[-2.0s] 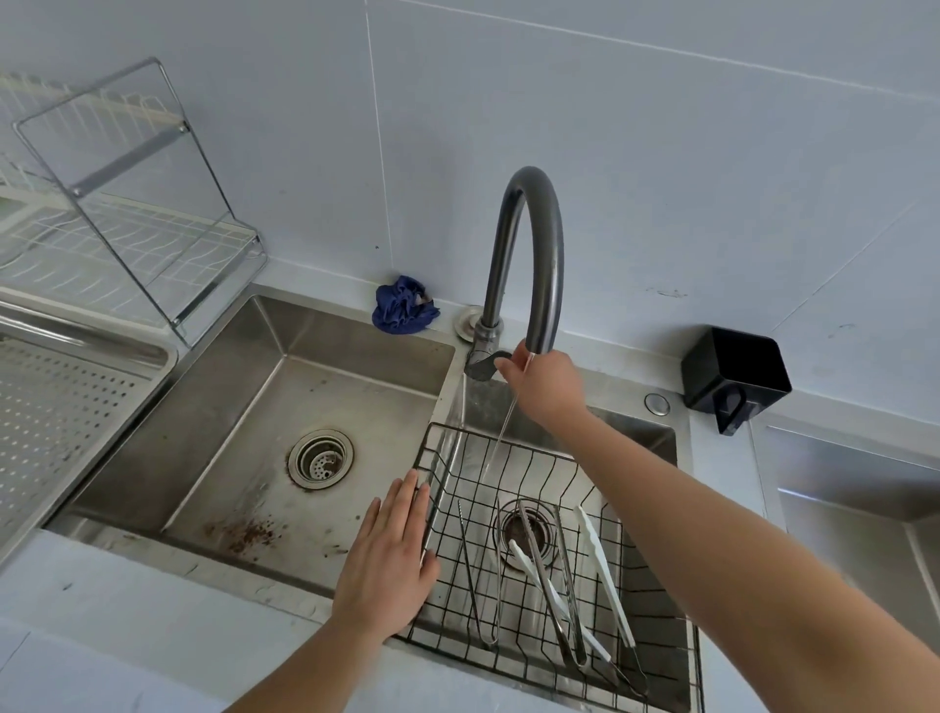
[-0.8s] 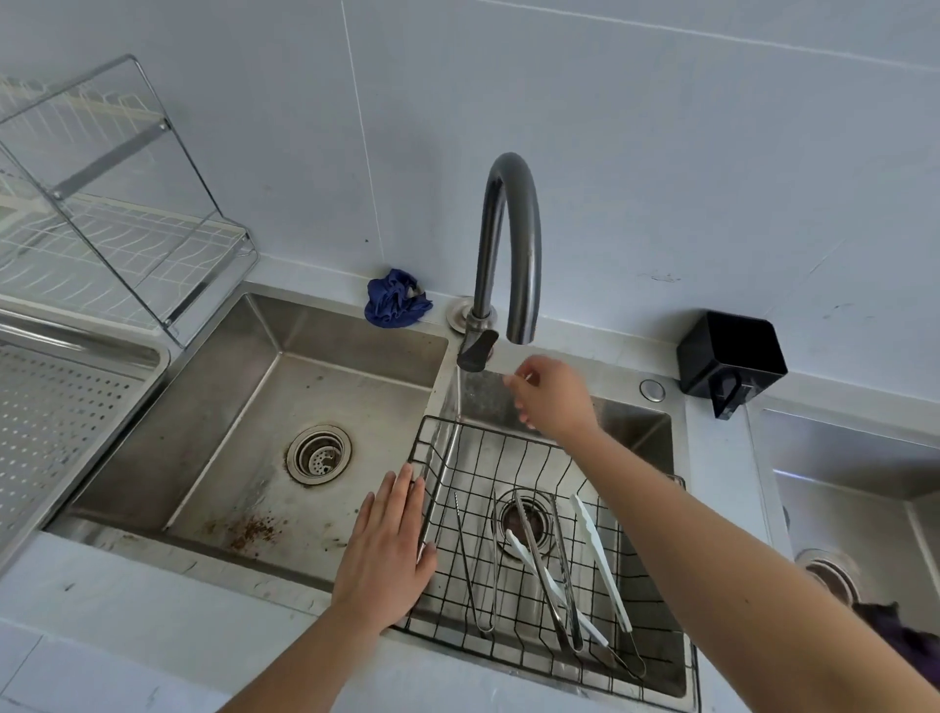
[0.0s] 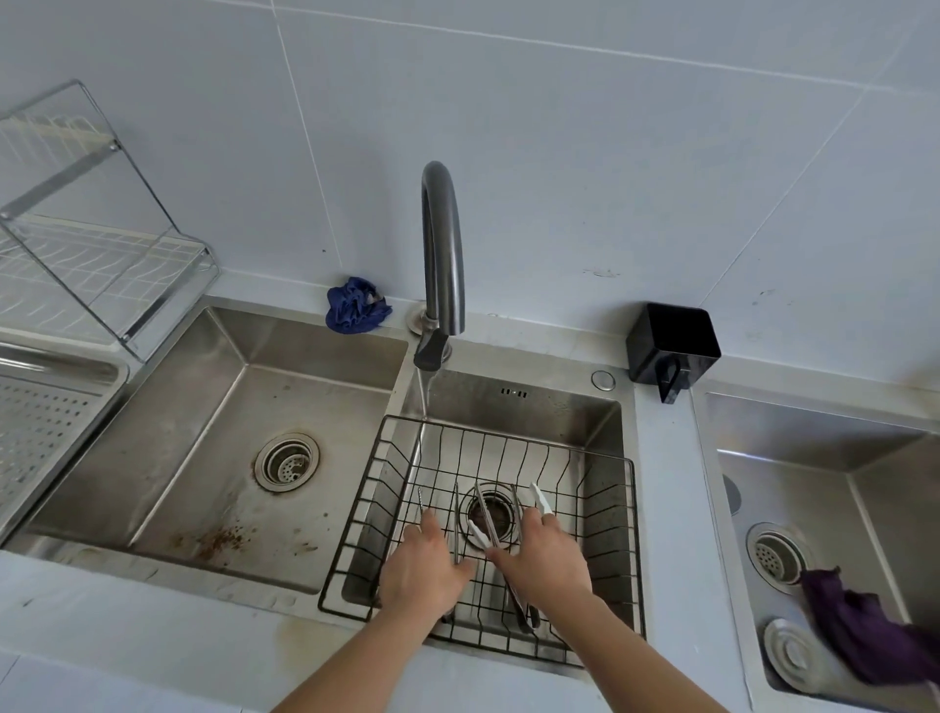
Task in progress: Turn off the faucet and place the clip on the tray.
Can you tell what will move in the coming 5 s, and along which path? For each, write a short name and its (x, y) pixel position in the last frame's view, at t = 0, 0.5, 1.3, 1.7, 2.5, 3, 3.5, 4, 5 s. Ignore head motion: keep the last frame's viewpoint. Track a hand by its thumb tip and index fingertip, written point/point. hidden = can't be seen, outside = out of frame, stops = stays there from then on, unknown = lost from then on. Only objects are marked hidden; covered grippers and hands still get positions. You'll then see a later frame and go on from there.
thin metal tongs: hidden hidden (252, 524) outside outside outside outside outside outside
thick steel tongs: (502, 541) (501, 530) (361, 515) (44, 557) outside (8, 457) outside (5, 458) (5, 458)
white-tipped tongs: (538, 515) (538, 515) (538, 515) (538, 515) (538, 515) (538, 515) (538, 515) (538, 515) (516, 554)
left hand: (469, 553)/(425, 507) (459, 546)/(416, 500) (278, 548)/(205, 496) outside outside outside outside outside (372, 530)/(380, 480)
right hand: (486, 544)/(521, 524) (492, 540)/(516, 524) (361, 526)/(388, 482) (32, 582)/(92, 509) outside outside outside (37, 495)/(86, 468) (471, 589)/(489, 573)

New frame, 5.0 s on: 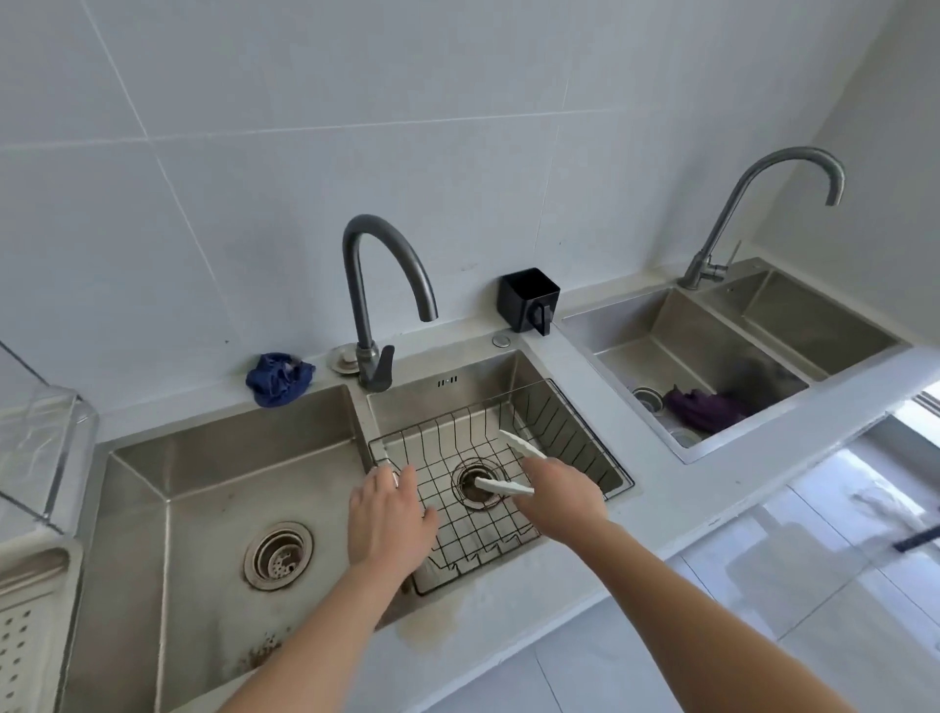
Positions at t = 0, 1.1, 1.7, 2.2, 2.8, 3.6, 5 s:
white-tipped tongs: (521, 473) (514, 476) (468, 445) (381, 469) (67, 688) outside outside
left hand: (433, 500)/(412, 469) (448, 510)/(420, 478) (414, 499)/(378, 472) (330, 565)/(269, 547) outside outside outside
right hand: (520, 489)/(523, 477) (532, 489)/(532, 439) (494, 459)/(493, 421) (418, 492)/(403, 435) outside/(90, 639) outside outside

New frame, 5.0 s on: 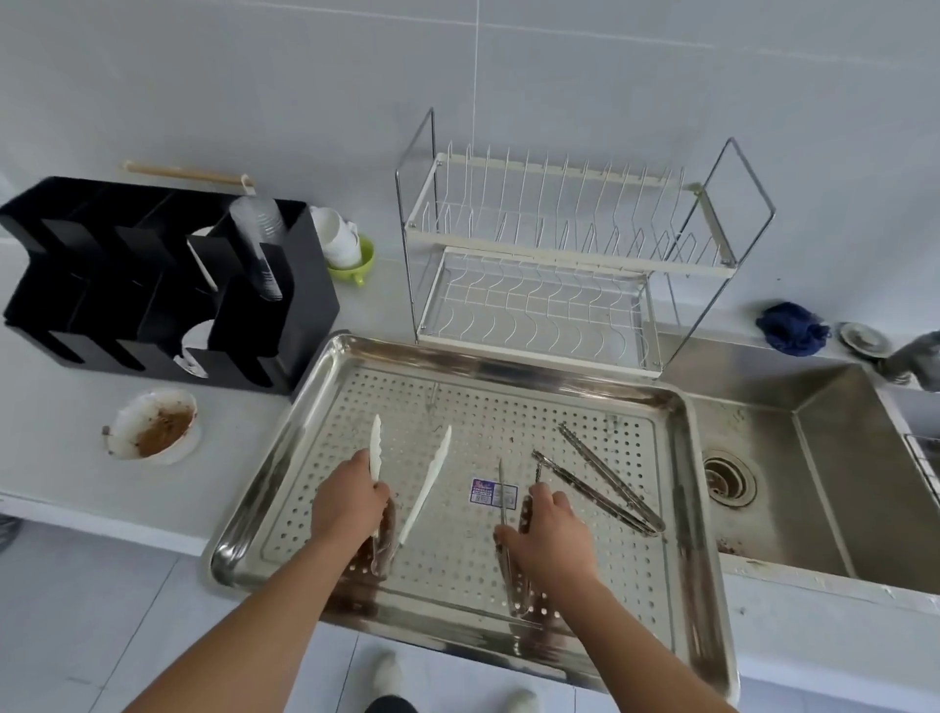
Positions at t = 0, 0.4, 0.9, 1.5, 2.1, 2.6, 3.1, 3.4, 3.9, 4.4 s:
thin metal tongs: (514, 526) (478, 519) (475, 518) (461, 515) (452, 517) stops
thick steel tongs: (602, 484) (602, 484) (602, 484) (602, 484) (602, 484) (602, 483) (567, 500) (528, 524) (514, 527) (509, 527)
white-tipped tongs: (399, 492) (375, 483) (369, 480) (374, 479) (373, 480) (371, 479) (372, 478) (374, 478) (371, 487) (371, 487)
left hand: (377, 479)/(374, 466) (354, 478)/(354, 465) (453, 504)/(448, 491) (427, 502)/(422, 479) (393, 501)/(372, 480) (383, 516)/(368, 487) (382, 528)/(379, 495) (382, 532)/(378, 500) (333, 504)/(322, 474) (332, 510)/(331, 484)
right hand: (500, 523)/(529, 497) (463, 513)/(494, 492) (475, 506)/(511, 489) (469, 511)/(486, 495) (466, 508)/(478, 496) (549, 485)/(564, 467) (550, 508)/(577, 508) (501, 517)/(547, 514) (493, 527)/(532, 520) (489, 521)/(527, 518)

